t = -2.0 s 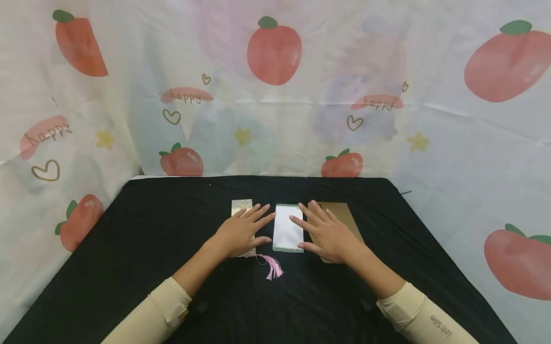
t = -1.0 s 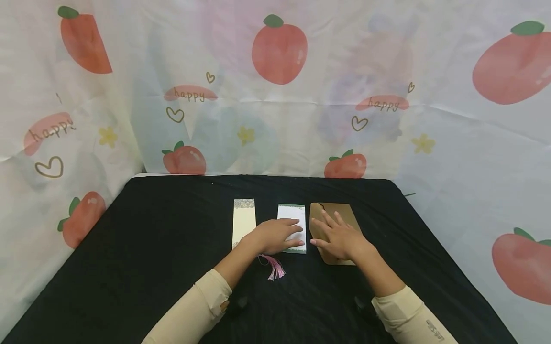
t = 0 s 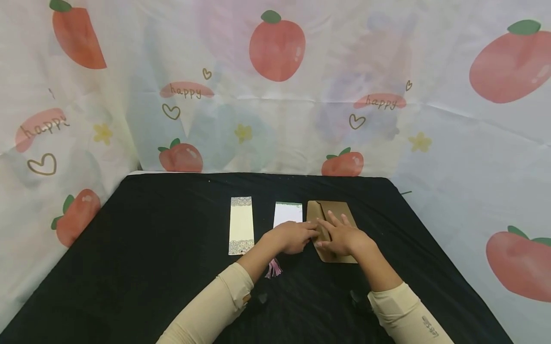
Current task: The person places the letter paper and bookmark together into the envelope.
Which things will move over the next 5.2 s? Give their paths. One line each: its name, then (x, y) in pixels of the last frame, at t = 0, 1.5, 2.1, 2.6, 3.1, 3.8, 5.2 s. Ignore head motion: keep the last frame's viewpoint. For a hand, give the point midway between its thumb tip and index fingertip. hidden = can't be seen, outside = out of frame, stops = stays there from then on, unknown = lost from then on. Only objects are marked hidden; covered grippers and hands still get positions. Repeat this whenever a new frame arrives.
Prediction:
brown kraft envelope: (333, 228) (323, 227) stops
left hand: (324, 237) (310, 237) (308, 236) (307, 235) (306, 235) (307, 234) (288, 219)
right hand: (327, 232) (323, 233) (324, 238) stops

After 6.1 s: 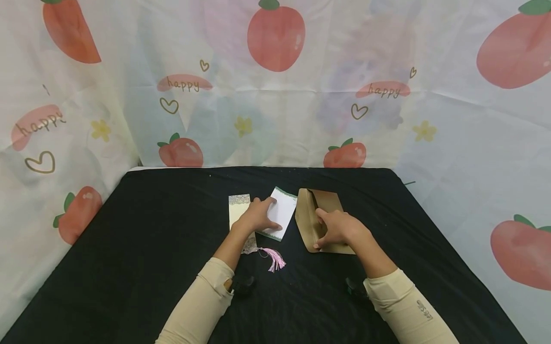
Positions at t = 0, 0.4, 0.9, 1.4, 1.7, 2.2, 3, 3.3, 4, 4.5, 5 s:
white letter paper with green border: (279, 214) (278, 213) (276, 210) (279, 205) (285, 206) (294, 210) (302, 215) (303, 215) stops
left hand: (288, 214) (286, 214) (284, 208) (288, 202) (293, 203) (299, 207) (306, 214) stops

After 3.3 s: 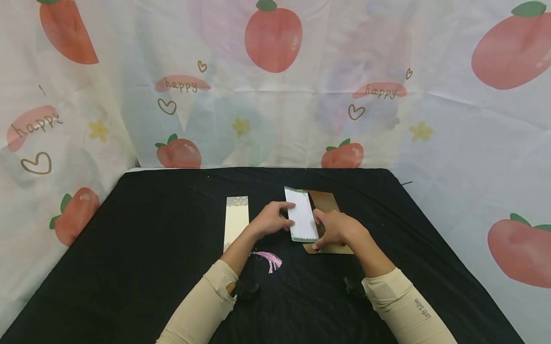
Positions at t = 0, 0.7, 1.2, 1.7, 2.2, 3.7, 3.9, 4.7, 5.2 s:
left hand: (305, 214) (306, 214) (307, 216) (307, 216) (308, 217) (310, 219) (308, 216) (289, 206) (279, 207)

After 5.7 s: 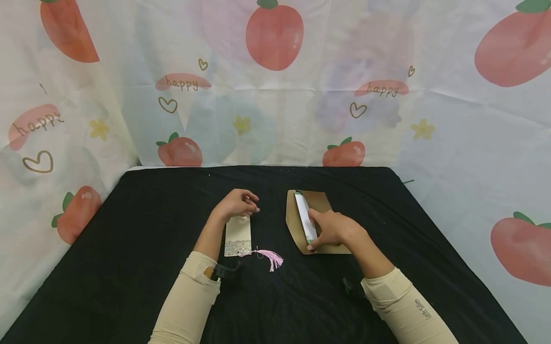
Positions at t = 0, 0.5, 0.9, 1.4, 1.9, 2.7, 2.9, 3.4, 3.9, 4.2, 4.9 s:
cream bookmark with pink tassel: (238, 226) (238, 226) (238, 226) (237, 225) (237, 223) (239, 221) (240, 219) (246, 212) (256, 208) (261, 207) (275, 206)
left hand: (268, 205) (257, 205) (241, 208) (242, 207) (246, 207) (252, 216) (251, 214) (257, 206) (266, 203) (271, 201) (282, 200)

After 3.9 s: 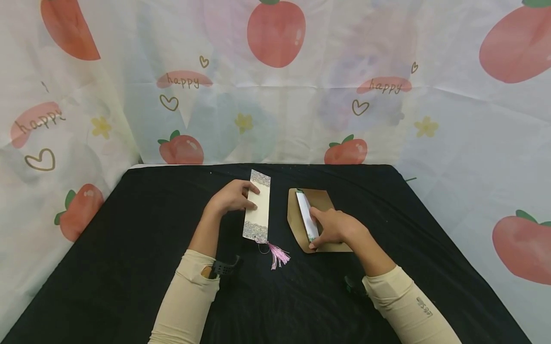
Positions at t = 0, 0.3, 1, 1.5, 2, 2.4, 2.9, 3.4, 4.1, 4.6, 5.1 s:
cream bookmark with pink tassel: (257, 206) (263, 205) (276, 204) (282, 206) (286, 210) (289, 211) (293, 213) (297, 215) stops
left hand: (267, 201) (273, 199) (284, 198) (288, 201) (292, 205) (293, 206) (297, 208) (300, 210) (300, 213) stops

